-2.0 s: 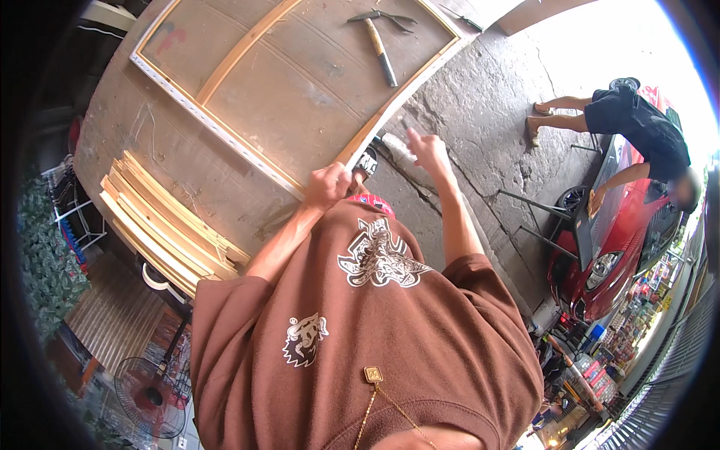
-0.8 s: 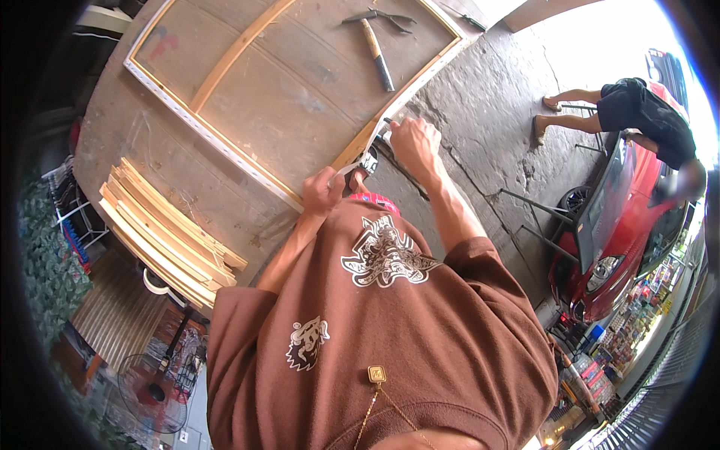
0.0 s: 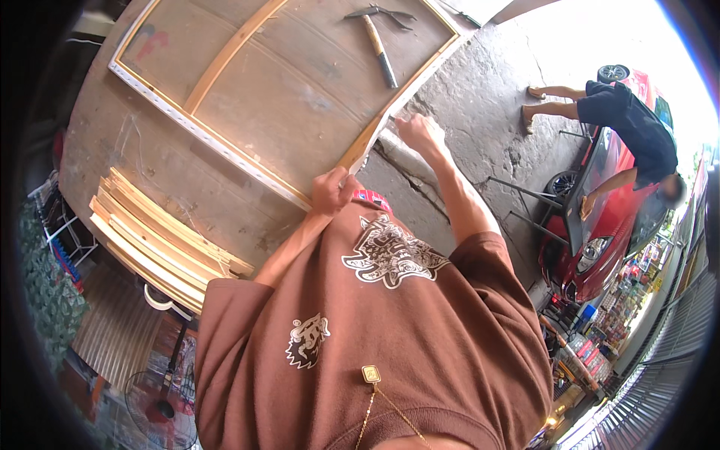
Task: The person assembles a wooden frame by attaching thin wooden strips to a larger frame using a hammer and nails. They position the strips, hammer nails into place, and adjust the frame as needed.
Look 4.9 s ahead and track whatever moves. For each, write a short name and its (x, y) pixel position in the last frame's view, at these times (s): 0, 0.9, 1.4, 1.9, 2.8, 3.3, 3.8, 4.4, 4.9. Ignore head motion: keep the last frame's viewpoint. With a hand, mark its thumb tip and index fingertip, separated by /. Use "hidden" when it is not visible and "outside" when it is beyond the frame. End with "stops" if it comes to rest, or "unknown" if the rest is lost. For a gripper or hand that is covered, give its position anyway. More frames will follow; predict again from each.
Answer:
red-handled pliers: (402, 121) (397, 122) (398, 115) (399, 114) (395, 115) (396, 118) (389, 122) (384, 114) (396, 108)
left hand: (354, 174)/(348, 179) (338, 165)/(334, 173) (341, 167)/(333, 175) (330, 159)/(331, 169) (381, 116)/(363, 116) (371, 111)/(363, 116) (368, 115)/(360, 122) (367, 112)/(360, 121) (367, 108)/(359, 118)
right hand: (400, 120)/(409, 130) (396, 120)/(406, 133) (390, 107)/(403, 121) (398, 113)/(411, 125) (394, 116)/(406, 125) (398, 120)/(404, 128) (388, 126)/(399, 132) (388, 122)/(392, 123) (396, 107)/(413, 117)

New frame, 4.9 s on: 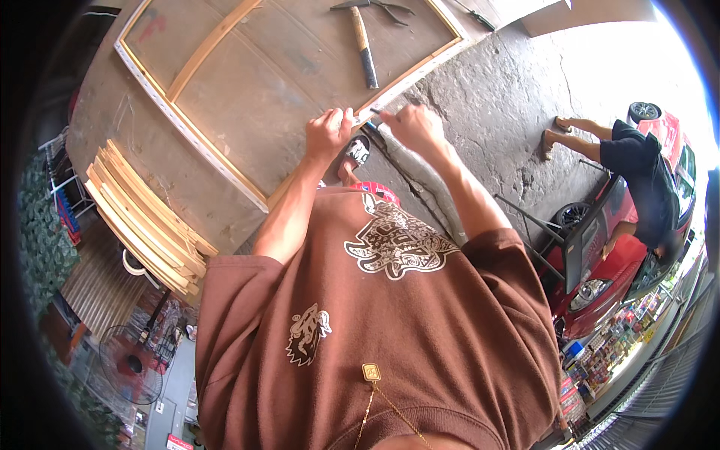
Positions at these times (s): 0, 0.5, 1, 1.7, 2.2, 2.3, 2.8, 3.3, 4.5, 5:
red-handled pliers: (384, 115) (371, 131) (367, 130) (369, 135) (390, 119) (387, 117) (379, 112) (387, 123) (407, 108) (398, 112)
long white edging strip: (367, 112) (366, 114) (367, 112) (370, 109) (380, 103) (382, 103) (383, 99) (384, 98) (387, 96) (396, 90)
left hand: (351, 111)/(342, 122) (348, 111)/(339, 124) (353, 113)/(342, 125) (353, 107)/(338, 119) (365, 133)/(352, 138) (364, 134)/(353, 139) (364, 134)/(355, 139) (360, 127)/(353, 130) (358, 135)/(353, 139) (357, 133)/(349, 138)
right hand: (382, 114)/(403, 126) (369, 135)/(383, 143) (363, 136)/(373, 146) (368, 121)/(371, 149) (388, 122)/(395, 132) (386, 119)/(395, 129) (378, 126)/(384, 129) (389, 111)/(391, 134) (405, 99)/(409, 116) (400, 101)/(396, 121)

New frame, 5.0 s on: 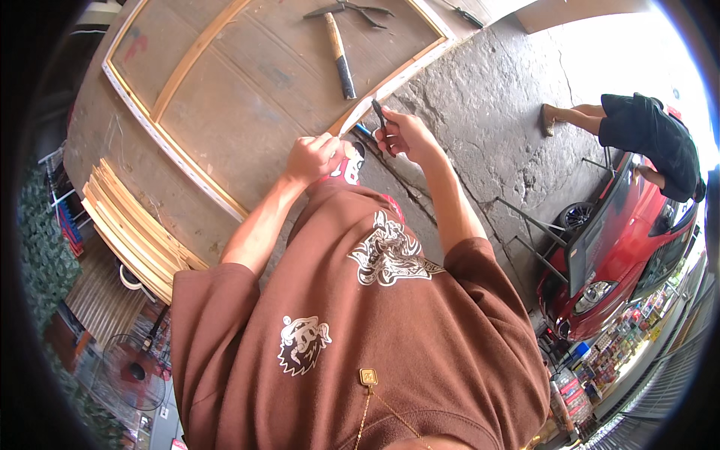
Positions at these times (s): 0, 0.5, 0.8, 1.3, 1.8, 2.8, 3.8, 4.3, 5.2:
red-handled pliers: (382, 120) (397, 112) (399, 105) (399, 109) (398, 100) (418, 97) (420, 99) (430, 85) (427, 89)
long white edging strip: (378, 97) (383, 94) (387, 91) stops
right hand: (383, 108)/(381, 129) (396, 112)/(400, 132) (397, 103)/(408, 123) (400, 99)/(410, 123) (398, 103)/(411, 120) (416, 87)/(423, 108) (422, 89)/(428, 113) (429, 77)/(438, 104) (428, 80)/(426, 102)

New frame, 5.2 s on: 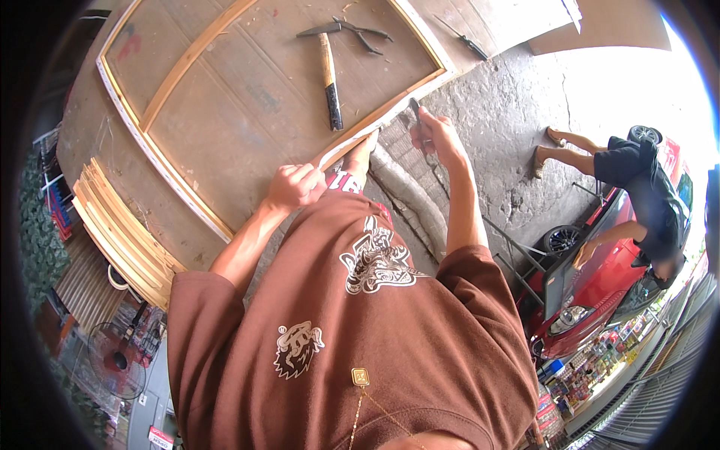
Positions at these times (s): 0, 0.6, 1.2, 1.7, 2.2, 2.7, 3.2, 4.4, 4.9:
red-handled pliers: (420, 118) (431, 114) (438, 105) (435, 110) (446, 100) (451, 95) (447, 91) (456, 85) (462, 82)
right hand: (422, 109)/(417, 131) (430, 110)/(430, 134) (436, 98)/(446, 124) (439, 98)/(444, 124) (446, 97)/(441, 110) (449, 90)/(451, 114) (445, 91)/(453, 110) (454, 86)/(461, 104) (459, 80)/(470, 102)

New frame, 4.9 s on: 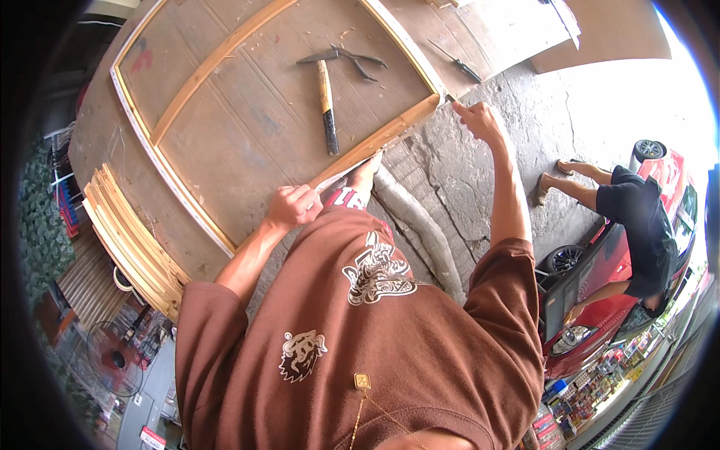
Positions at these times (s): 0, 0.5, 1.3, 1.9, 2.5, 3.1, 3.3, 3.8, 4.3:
red-handled pliers: (457, 105) (455, 101) (455, 100) (449, 118) (402, 205) (418, 253) (420, 249) (460, 265) (472, 269)
long white edging strip: (380, 148) (381, 149) (383, 153) (389, 152) (356, 195) (423, 232) (424, 228) (386, 208) (391, 185)
left hand: (313, 196)/(308, 202) (312, 197)/(307, 203) (317, 203)/(313, 206) (314, 198)/(311, 203) (328, 184)/(315, 194) (430, 236)/(411, 239) (423, 225)/(412, 230) (387, 204)/(377, 206) (391, 182)/(382, 183)
right hand: (454, 103)/(465, 124) (455, 103)/(472, 115) (454, 99)/(475, 106) (446, 120)/(448, 138) (402, 209)/(407, 216) (414, 252)/(416, 259) (421, 251)/(423, 258) (456, 265)/(457, 273) (470, 264)/(461, 274)

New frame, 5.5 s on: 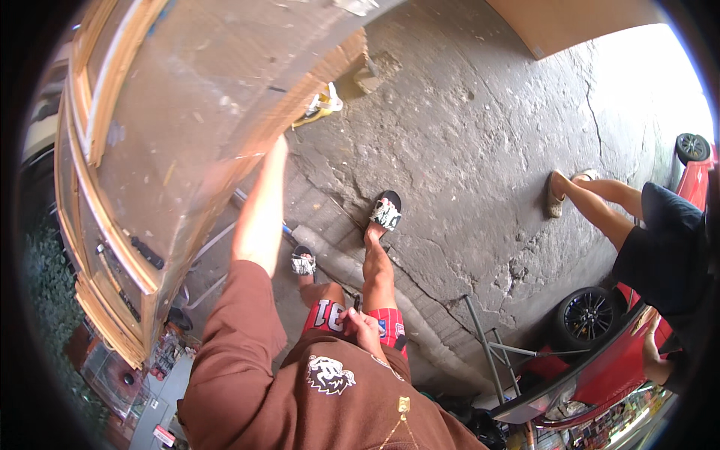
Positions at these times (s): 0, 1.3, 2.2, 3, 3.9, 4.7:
large wooden frame with crossbar: (90, 242) (90, 242) (80, 225) (73, 243) (61, 229) (48, 240)
red-handled pliers: (357, 308) (132, 303) (149, 308) (105, 298) stops
left hand: (277, 111)/(272, 114) (147, 324)/(136, 325) (172, 328)/(162, 330) (135, 322)/(135, 314) (76, 252)/(75, 243) (66, 277)/(73, 280)
right hand: (350, 308)/(341, 318) (147, 299)/(157, 295) (166, 303)/(176, 302) (125, 303)/(127, 297) (152, 334)/(159, 333) (135, 287)/(147, 276)

